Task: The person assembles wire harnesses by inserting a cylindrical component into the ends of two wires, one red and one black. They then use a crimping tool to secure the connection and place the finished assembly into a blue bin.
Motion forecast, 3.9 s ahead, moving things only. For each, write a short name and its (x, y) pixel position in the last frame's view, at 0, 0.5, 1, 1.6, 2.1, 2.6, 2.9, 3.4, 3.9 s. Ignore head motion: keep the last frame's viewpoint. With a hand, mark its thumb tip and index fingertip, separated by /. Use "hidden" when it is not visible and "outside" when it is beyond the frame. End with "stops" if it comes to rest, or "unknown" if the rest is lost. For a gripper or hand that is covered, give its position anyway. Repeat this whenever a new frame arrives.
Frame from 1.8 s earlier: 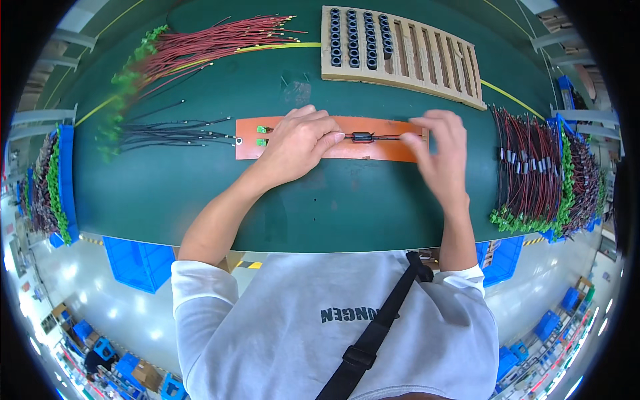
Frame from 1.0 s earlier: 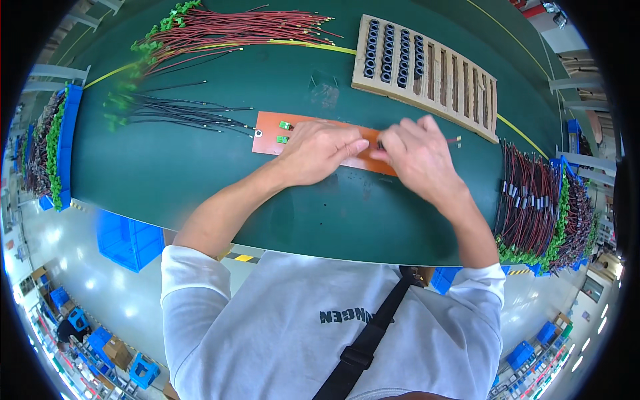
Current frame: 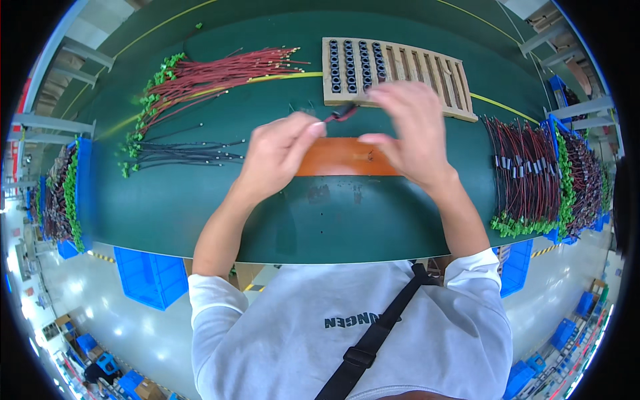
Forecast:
red and black wire harness with ferrite core: (340, 114) (371, 171) (366, 189) (363, 188) (339, 181) (362, 222) (498, 165) hidden hidden
left hand: (319, 128)/(320, 134) (353, 185)/(356, 187) (361, 196)/(365, 193) (360, 197)/(364, 191) (339, 191)/(339, 168) (339, 184)/(356, 199) (357, 198)/(367, 195) (366, 213)/(373, 210) (276, 147)/(280, 141)
right hand: (369, 131)/(386, 103) (397, 135)/(376, 137) (388, 137)/(367, 145) (395, 133)/(374, 140) (354, 187)/(354, 153) (375, 231)/(377, 221) (491, 175)/(497, 173) (477, 138)/(485, 130) (385, 75)/(394, 71)

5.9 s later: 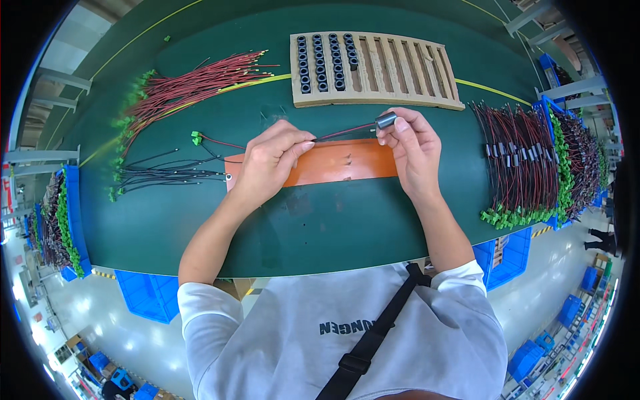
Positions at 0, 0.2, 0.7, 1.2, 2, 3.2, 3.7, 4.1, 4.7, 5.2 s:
black cylindrical ferrite core: (385, 120) (381, 124) (354, 150) (348, 143) (285, 162) (285, 162) (286, 162) (291, 157) (294, 169) (287, 170)
red and black wire pair with green connectors: (305, 142) (303, 142) (315, 157) (363, 137) (326, 147) (336, 145) (337, 145) (336, 145) (336, 144) (247, 143)
left hand: (305, 144)/(309, 138) (306, 141)/(309, 136) (317, 156)/(318, 147) (310, 150)/(312, 145) (245, 169)/(247, 157) (251, 187)/(246, 172) (245, 179)/(245, 169) (251, 178)/(247, 160) (266, 190)/(280, 171) (219, 140)/(224, 119)
right hand: (400, 121)/(390, 110) (394, 125)/(384, 114) (379, 133)/(355, 137) (369, 129)/(344, 131) (297, 149)/(281, 152) (295, 147)/(284, 153) (294, 150)/(284, 157) (290, 158)/(281, 154) (280, 172)/(272, 164) (278, 174)/(278, 173)

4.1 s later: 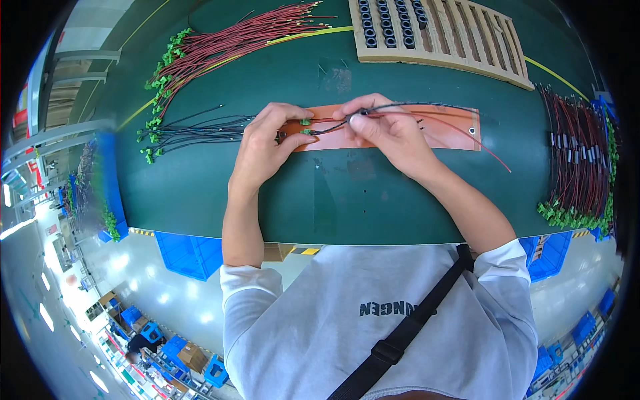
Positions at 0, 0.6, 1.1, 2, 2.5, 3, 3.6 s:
black cylindrical ferrite core: (357, 116) (358, 129) (350, 130) (352, 128) (355, 124) stops
red and black wire pair with green connectors: (405, 108) (407, 106) (305, 98) (323, 68) (326, 77) (327, 75) (334, 85)
left hand: (308, 136)/(304, 117) (327, 151)/(345, 132) (271, 94)/(278, 71) (318, 126)/(315, 119) (328, 134)/(321, 129) (326, 130)/(319, 125) (337, 144)/(338, 143)
right hand: (355, 117)/(344, 112) (342, 132)/(333, 123) (340, 135)/(339, 133) (352, 110)/(349, 115) (355, 105)/(352, 111) stops

